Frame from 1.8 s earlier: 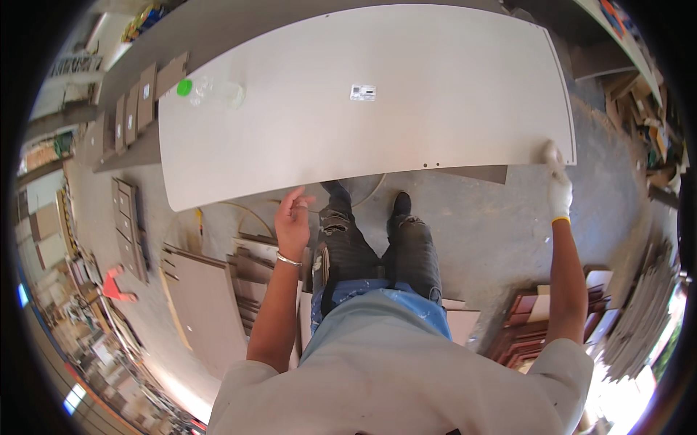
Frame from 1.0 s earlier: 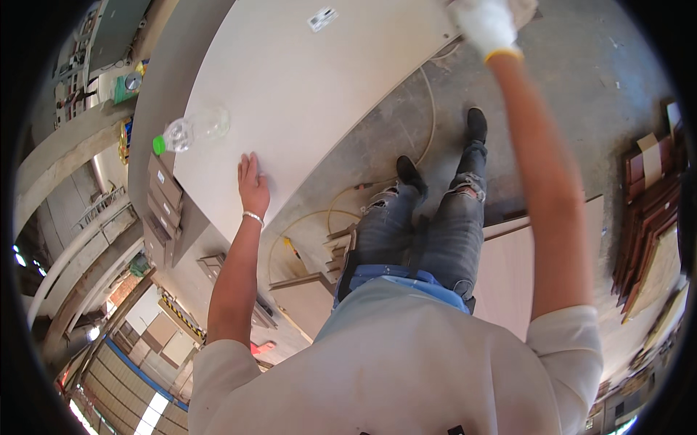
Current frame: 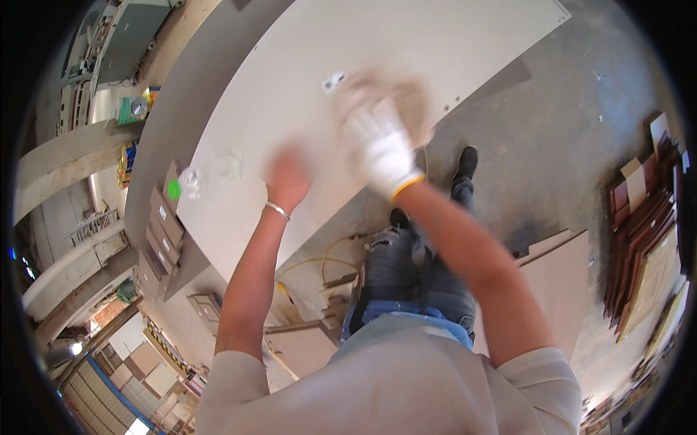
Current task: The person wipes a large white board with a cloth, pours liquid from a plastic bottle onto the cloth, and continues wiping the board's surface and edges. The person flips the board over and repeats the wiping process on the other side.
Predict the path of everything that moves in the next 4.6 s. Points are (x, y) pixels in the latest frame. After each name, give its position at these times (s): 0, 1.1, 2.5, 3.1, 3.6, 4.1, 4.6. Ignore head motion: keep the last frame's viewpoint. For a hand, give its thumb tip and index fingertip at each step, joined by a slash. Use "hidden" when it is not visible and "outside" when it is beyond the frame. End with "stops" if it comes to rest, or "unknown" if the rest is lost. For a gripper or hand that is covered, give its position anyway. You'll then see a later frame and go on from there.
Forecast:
beige cloth: (387, 109) (511, 21) outside stops
left hand: (294, 170)/(293, 142) (335, 101)/(305, 92) (355, 16)/(326, 13) (368, 17)/(335, 16) (379, 16)/(343, 16) stops
right hand: (352, 141)/(348, 122) (491, 41)/(483, 18) outside outside outside unknown

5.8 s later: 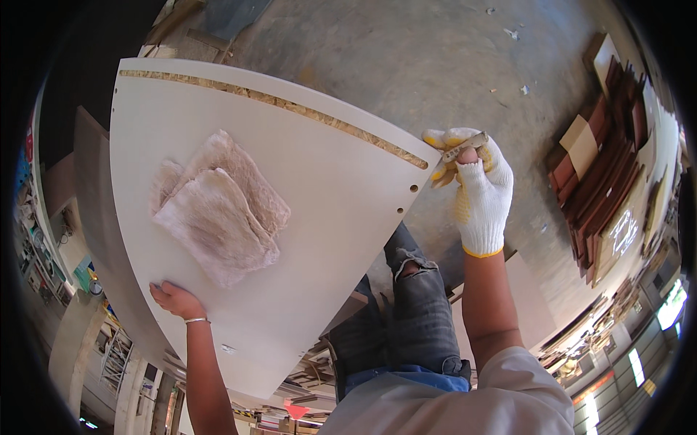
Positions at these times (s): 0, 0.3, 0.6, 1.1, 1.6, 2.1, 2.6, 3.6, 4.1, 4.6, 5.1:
small metal blade: (465, 146) (462, 145) (459, 149) (478, 135) (459, 154) (463, 153) (464, 153) (453, 152) (459, 158) (460, 153) (455, 150)
right hand: (462, 142)/(448, 139) (459, 140)/(447, 138) (453, 144)/(446, 139) (472, 138)/(462, 129) (449, 159)/(451, 160) (456, 163)/(457, 162) (459, 164)/(461, 164) (453, 155)/(446, 159) (433, 164)/(435, 161) (432, 155)/(433, 162) (434, 143)/(426, 146)

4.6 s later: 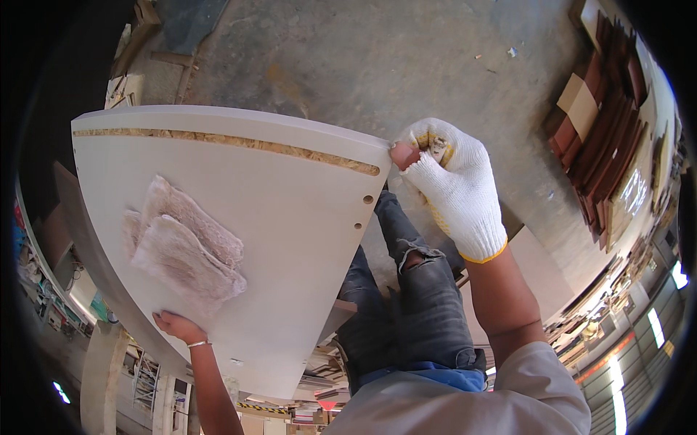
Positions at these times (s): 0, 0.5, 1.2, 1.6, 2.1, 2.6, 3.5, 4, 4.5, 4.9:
small metal blade: (423, 146) (416, 142) (407, 136) (416, 147) (386, 162) (39, 233) hidden hidden hidden hidden
left hand: (161, 312)/(154, 311) (159, 311)/(153, 311) (160, 309)/(154, 308) (173, 300)/(162, 303) (185, 286)/(168, 294) (196, 287)/(177, 294) unknown
right hand: (394, 149)/(400, 155) (395, 135)/(387, 138) (387, 139)/(378, 118) (408, 139)/(402, 112) (417, 110)/(413, 75) (48, 228)/(51, 219) (31, 234)/(29, 230) unknown

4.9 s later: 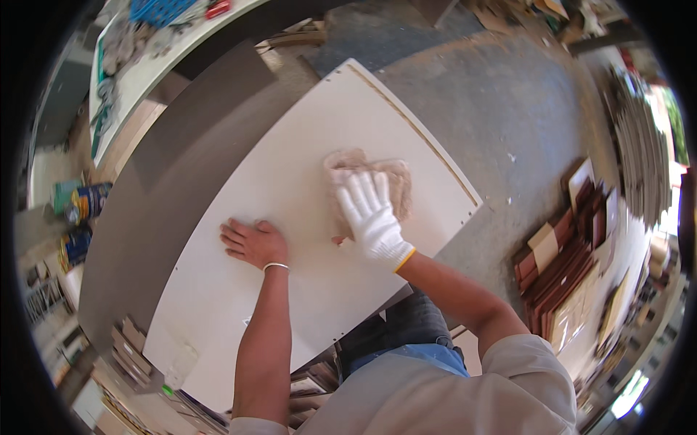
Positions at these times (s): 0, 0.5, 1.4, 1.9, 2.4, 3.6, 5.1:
beige cloth: (368, 189) (417, 240) (480, 203) (479, 188) (470, 185) (465, 190) (378, 287)
left hand: (255, 224)/(228, 221) (235, 221)/(214, 217) (312, 348)/(295, 335) (338, 382)/(323, 373) (354, 370)/(341, 356) (380, 363)/(370, 356) (321, 377)/(315, 368)
right hand: (342, 239)/(343, 194) (392, 265)/(397, 242) (472, 238)/(469, 220) (448, 218)/(453, 200) (461, 209)/(465, 189) (466, 220)/(463, 200) (373, 314)/(365, 300)

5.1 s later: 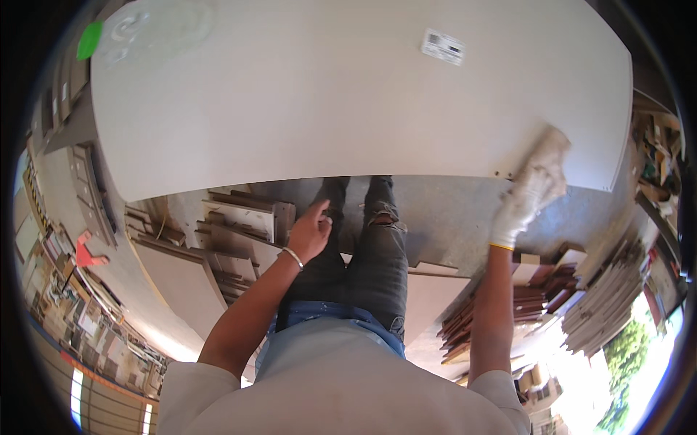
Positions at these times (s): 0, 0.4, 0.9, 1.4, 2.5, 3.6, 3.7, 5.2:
beige cloth: (542, 166) (340, 146) (176, 163) (167, 164) (138, 181) (123, 133) (127, 146) (198, 99)
left hand: (326, 219)/(326, 202) (330, 231)/(325, 215) (311, 237)/(302, 225) (299, 223)/(292, 212) (273, 223)/(264, 214) (116, 175)/(105, 160) (113, 164)/(99, 146) unknown
right hand: (515, 185)/(528, 165) (314, 201)/(307, 175) (197, 199)/(179, 186) (194, 190)/(175, 187) (157, 199)/(147, 197) (131, 157)/(124, 146) (135, 164)/(130, 152) (211, 173)/(250, 96)

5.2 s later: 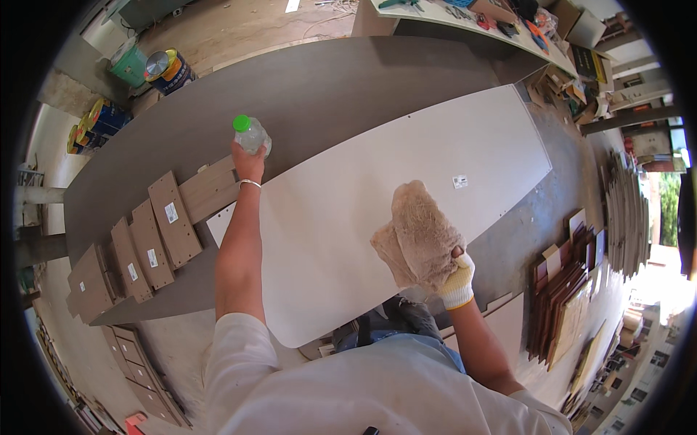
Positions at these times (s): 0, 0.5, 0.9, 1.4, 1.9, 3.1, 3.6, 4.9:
beige cloth: (418, 237) (412, 241) (447, 275) (469, 286) (441, 282) (375, 254) (383, 261) (373, 259)
left hand: (264, 144)/(243, 135) (391, 255)/(400, 246) (444, 288)/(444, 279) (458, 307)/(458, 275) (416, 280)/(417, 271) (329, 254)/(329, 247) (338, 267)/(341, 261) (325, 277)/(328, 276)
right hand: (458, 249)/(439, 230) (434, 235)/(419, 223) (459, 250)/(450, 252) (487, 261)/(478, 257) (473, 271)/(463, 266) (416, 243)/(418, 239) (418, 253)/(423, 238) (415, 270)/(416, 269)

